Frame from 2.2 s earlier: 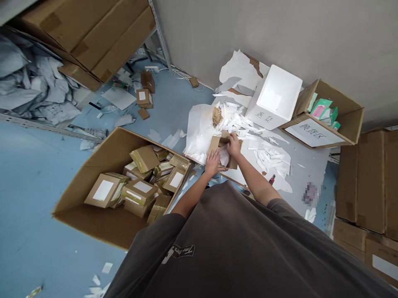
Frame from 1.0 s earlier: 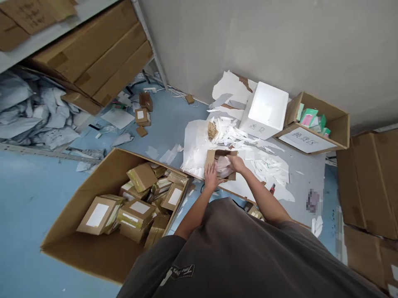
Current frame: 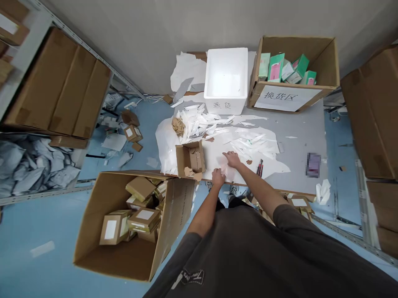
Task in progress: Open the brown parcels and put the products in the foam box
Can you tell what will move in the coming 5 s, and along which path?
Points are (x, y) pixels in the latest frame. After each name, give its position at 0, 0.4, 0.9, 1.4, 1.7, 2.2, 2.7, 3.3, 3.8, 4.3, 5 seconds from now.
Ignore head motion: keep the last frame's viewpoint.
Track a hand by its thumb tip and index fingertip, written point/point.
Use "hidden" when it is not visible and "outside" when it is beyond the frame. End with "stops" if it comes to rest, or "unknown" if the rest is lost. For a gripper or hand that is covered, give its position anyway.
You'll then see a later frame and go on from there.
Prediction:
translucent bubble wrap sheet: (228, 169) (223, 168) (246, 169) (240, 170) stops
flat pink product box: (228, 171) (224, 164) (228, 165) (229, 164) (230, 160) (244, 153) (247, 152) (252, 150) (242, 148) (243, 141) (233, 103)
left hand: (224, 174)/(221, 168) (221, 174)/(220, 168) (222, 173)/(219, 167) (225, 170)/(223, 166) (228, 166)/(225, 160) (239, 167)/(234, 152) (259, 173)/(250, 153) (252, 169)/(243, 152) (254, 168)/(245, 146) (260, 163)/(248, 143) (224, 98)/(220, 88)
right hand: (229, 164)/(224, 155) (224, 166)/(225, 163) (269, 167)/(273, 164) (233, 169)/(234, 166) (235, 166)/(236, 162) (257, 170)/(254, 157) (253, 178)/(253, 162) (265, 173)/(265, 159) (263, 169)/(265, 155) (253, 170)/(253, 160) (237, 101)/(241, 97)

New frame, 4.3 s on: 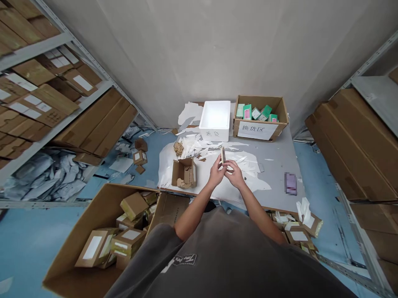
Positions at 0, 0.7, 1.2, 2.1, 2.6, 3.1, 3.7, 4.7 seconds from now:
small open brown cardboard box: (184, 172) (184, 172) (184, 172) (184, 172) (184, 172) (184, 172) (187, 173) outside
translucent bubble wrap sheet: (228, 189) (228, 189) (228, 189) (228, 188) (228, 189) (192, 174) (189, 175) outside
flat pink product box: (223, 156) (220, 132) (218, 126) stops
left hand: (228, 166)/(222, 153) (208, 126)/(208, 121) (202, 111)/(200, 112) (215, 193)/(217, 189) (214, 193)/(217, 192) (181, 183)/(185, 181) (182, 188)/(185, 186) (300, 289)/outside
right hand: (223, 170)/(224, 165) (217, 128)/(221, 127) (220, 117)/(225, 117) (240, 200)/(243, 196) (235, 197)/(237, 198) (194, 172)/(196, 172) (189, 191)/(191, 183) outside

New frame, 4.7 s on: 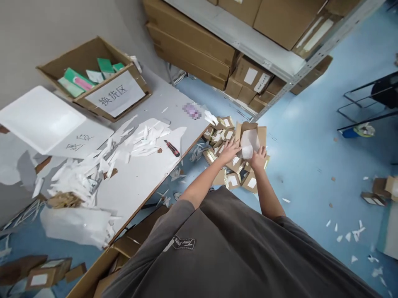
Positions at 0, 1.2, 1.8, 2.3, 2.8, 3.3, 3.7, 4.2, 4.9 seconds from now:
taped brown parcel with white label: (150, 253) (150, 253) (155, 248) (160, 242) (152, 264) outside (123, 197) (140, 178) (127, 185)
left hand: (235, 155)/(241, 150) outside (169, 242)/(160, 245) (172, 240)/(158, 247) (166, 260)/(148, 270) outside (132, 214)/(113, 197) (141, 195)/(121, 191) (144, 193)/(129, 187)
right hand: (245, 157)/(251, 149) (112, 295)/outside (151, 244)/(138, 255) (164, 234)/(152, 247) (154, 247)/(142, 270) (105, 279)/outside (143, 192)/(114, 192) (151, 183)/(136, 172) (141, 191)/(133, 181)

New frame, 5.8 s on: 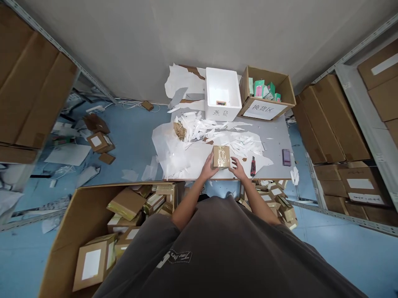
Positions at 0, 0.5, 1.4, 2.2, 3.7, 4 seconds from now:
taped brown parcel with white label: (221, 156) (225, 159) (228, 149) (223, 153) (227, 155) (229, 156)
red and black utility knife: (253, 166) (253, 166) (253, 166) (253, 166) (224, 152) hidden
left hand: (220, 167)/(214, 153) (222, 156)/(213, 146) (229, 153)/(221, 145) (227, 161)/(219, 147) (229, 165)/(222, 150) (229, 167)/(222, 151)
right hand: (229, 168)/(230, 157) (228, 151)/(229, 144) (234, 146)/(232, 140) (227, 156)/(225, 147) (222, 156)/(225, 151) unknown

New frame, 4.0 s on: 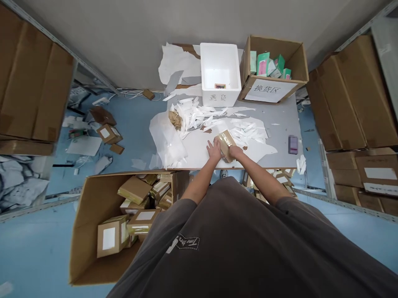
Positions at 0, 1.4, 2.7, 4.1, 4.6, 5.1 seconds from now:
taped brown parcel with white label: (226, 146) (231, 146) (222, 150) (220, 150) (222, 150) (214, 149)
red and black utility knife: hidden (245, 148) (247, 156) (237, 153) (246, 151) (221, 133)
left hand: (225, 157)/(219, 141) (232, 161)/(237, 150) (227, 161)/(228, 152) (225, 149)/(222, 141) (226, 148)/(223, 141) (213, 158)/(210, 150)

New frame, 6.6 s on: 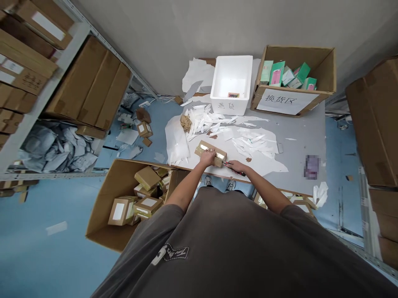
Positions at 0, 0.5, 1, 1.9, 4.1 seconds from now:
red and black utility knife: (233, 167) (239, 167) (230, 162) (233, 161) (229, 151)
left hand: (214, 167)/(215, 158) (217, 163)/(215, 148) (218, 157)/(216, 149) (219, 155)/(217, 150) (214, 166)/(204, 155)
right hand: (223, 165)/(229, 167) (235, 164)/(236, 168) (230, 164)/(229, 162) (232, 163)/(235, 162) (223, 147)/(223, 148)

